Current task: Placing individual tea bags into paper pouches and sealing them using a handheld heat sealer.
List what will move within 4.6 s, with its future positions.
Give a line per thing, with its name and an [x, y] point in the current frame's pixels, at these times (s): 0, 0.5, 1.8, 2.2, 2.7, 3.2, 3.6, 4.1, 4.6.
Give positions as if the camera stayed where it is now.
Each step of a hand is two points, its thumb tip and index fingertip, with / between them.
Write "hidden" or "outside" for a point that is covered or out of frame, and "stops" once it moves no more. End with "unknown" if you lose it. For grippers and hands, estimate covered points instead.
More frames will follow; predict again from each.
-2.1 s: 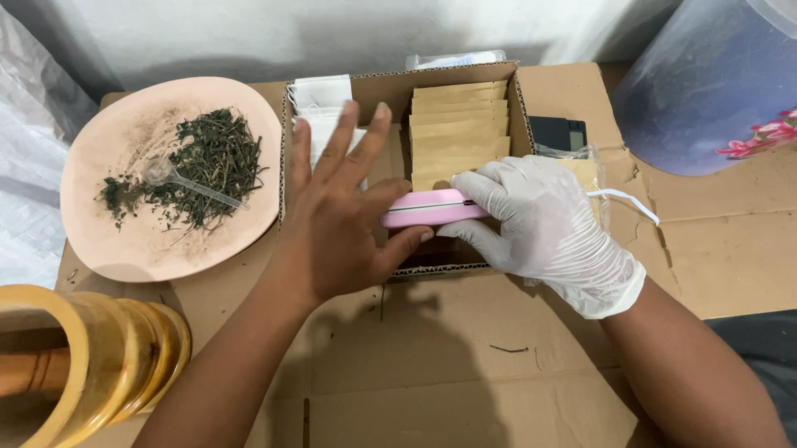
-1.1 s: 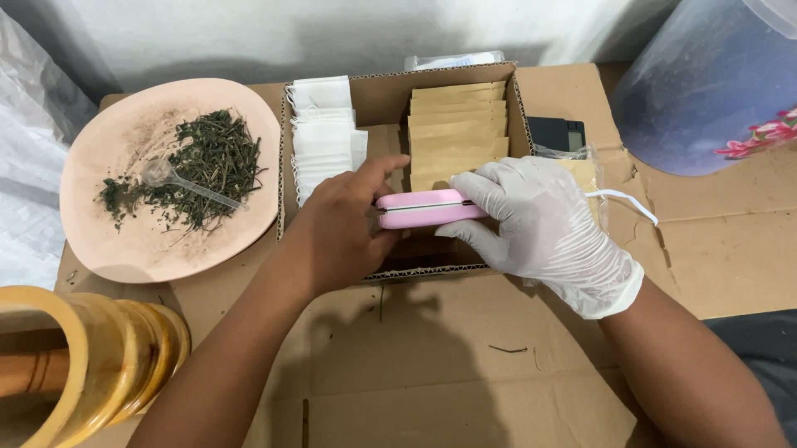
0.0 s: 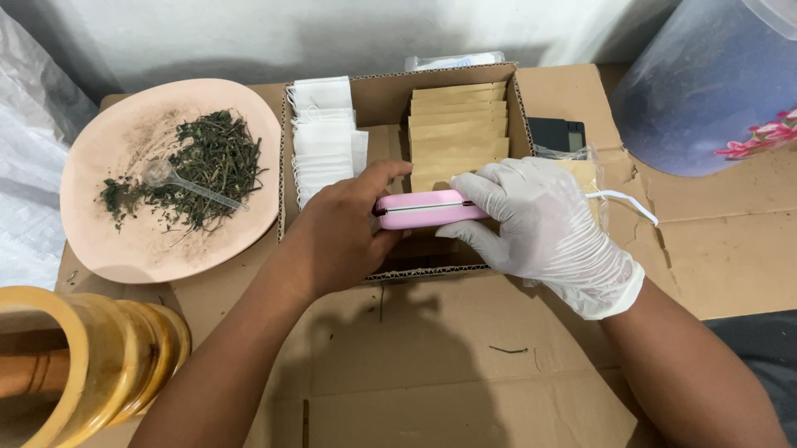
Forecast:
pink handheld heat sealer: [456, 208] [474, 183] [480, 343] [499, 331] stops
brown paper pouch: [423, 209] [424, 214] [434, 216] [442, 194] [457, 209] [458, 216] [452, 223] [448, 205] [451, 202]
left hand: [396, 229]/[406, 172] [391, 222]/[391, 145] [402, 211]/[408, 199] [396, 196]/[401, 215] [404, 216]/[411, 173] [406, 226]/[420, 189] [413, 223]/[415, 197] [410, 198]/[418, 187] [411, 211]/[416, 170]
right hand: [448, 213]/[464, 199] [465, 214]/[481, 170] [450, 363]/[497, 333] [479, 212]/[470, 166] [484, 191]/[468, 177] [481, 199]/[463, 192] [478, 217]/[466, 202] [478, 226]/[465, 183] [483, 234]/[473, 178]

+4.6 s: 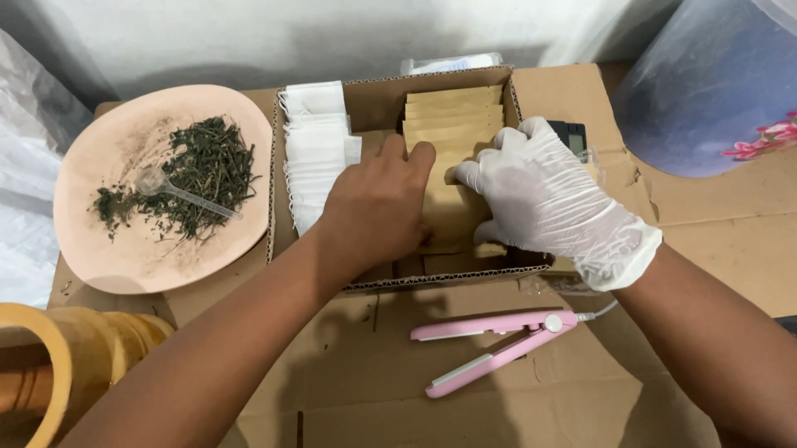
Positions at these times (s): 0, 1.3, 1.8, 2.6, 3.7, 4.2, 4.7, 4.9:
brown paper pouch: [451, 209] [442, 174] [444, 175] [449, 183] [449, 196] [453, 206] stops
stack of brown paper pouches: [453, 127] [443, 109] [445, 110] [449, 116] stops
left hand: [410, 219]/[413, 177] [406, 194]/[400, 144] [405, 190]/[409, 145] [416, 204]/[403, 146] [416, 203]/[410, 122] [431, 194]/[406, 146] [429, 212]/[413, 135] [432, 208]/[419, 138]
right hand: [484, 241]/[473, 185] [480, 187]/[478, 138] [499, 142]/[476, 136] [476, 199]/[469, 132] [475, 201]/[476, 156] [475, 197]/[480, 166] stops

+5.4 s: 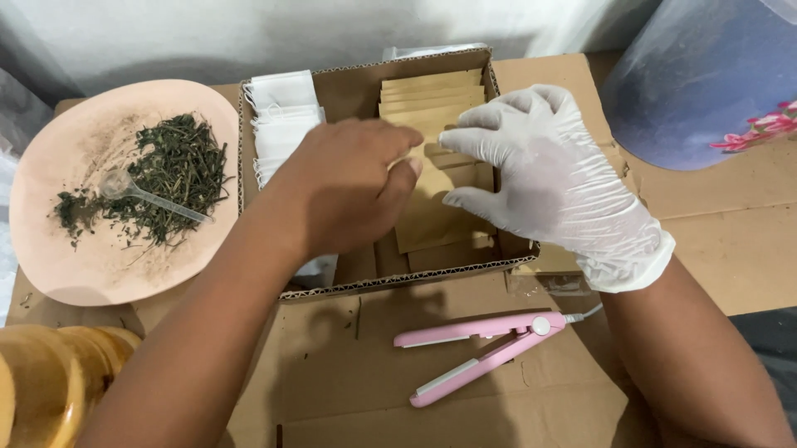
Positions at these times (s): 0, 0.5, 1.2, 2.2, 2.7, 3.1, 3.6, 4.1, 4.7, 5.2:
brown paper pouch: [436, 217] [436, 217] [433, 211] [415, 236] stops
white tea bag: hidden hidden hidden hidden [306, 244] [307, 240] [323, 244] [321, 240] [327, 206] [390, 216]
left hand: [413, 164]/[419, 146] [403, 195]/[388, 146] [410, 214]/[386, 158] [379, 226]/[381, 199] [297, 242]/[309, 210] [287, 225]/[309, 218] [297, 242]/[306, 185] [316, 247]/[326, 220] [266, 247]/[307, 212] [381, 266]/[372, 189]
right hand: [447, 202]/[442, 145] [443, 201]/[438, 161] [443, 208]/[439, 174] [447, 189]/[439, 182] [381, 246]/[372, 237] [330, 268]/[309, 262] [351, 239]/[332, 231] [348, 238]/[336, 228] [379, 207]/[380, 202] [442, 227]/[447, 225]

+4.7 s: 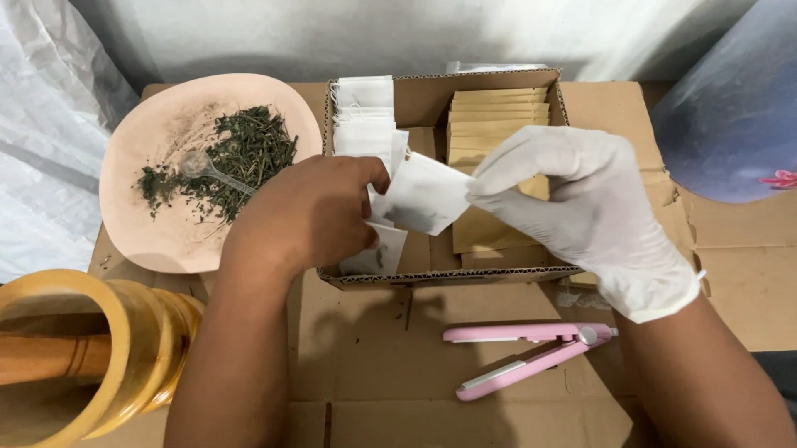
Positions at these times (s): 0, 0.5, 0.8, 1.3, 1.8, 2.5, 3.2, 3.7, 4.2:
pink handheld heat sealer: [529, 347] [529, 347] [529, 347] [525, 352] [527, 367] [534, 222] [534, 227] [539, 201] [521, 197]
white tea bag: [423, 194] [479, 208] [498, 217] [493, 226] [483, 221] [465, 210] [461, 220] [462, 217] [459, 213]
left hand: [346, 230]/[379, 203] [458, 256]/[451, 185] [477, 247]/[476, 235] [464, 252]/[452, 240] [462, 255]/[456, 232] [446, 239]/[438, 221] [447, 239]/[432, 231] [439, 236]/[434, 230] [436, 234]/[430, 232]
right hand: [470, 200]/[478, 193] [525, 223]/[537, 220] [547, 243]/[552, 226] [527, 378]/[520, 334] [538, 382]/[515, 358] [530, 195]/[532, 161] [522, 262]/[510, 197] [496, 235]/[524, 151] [488, 219]/[500, 156]

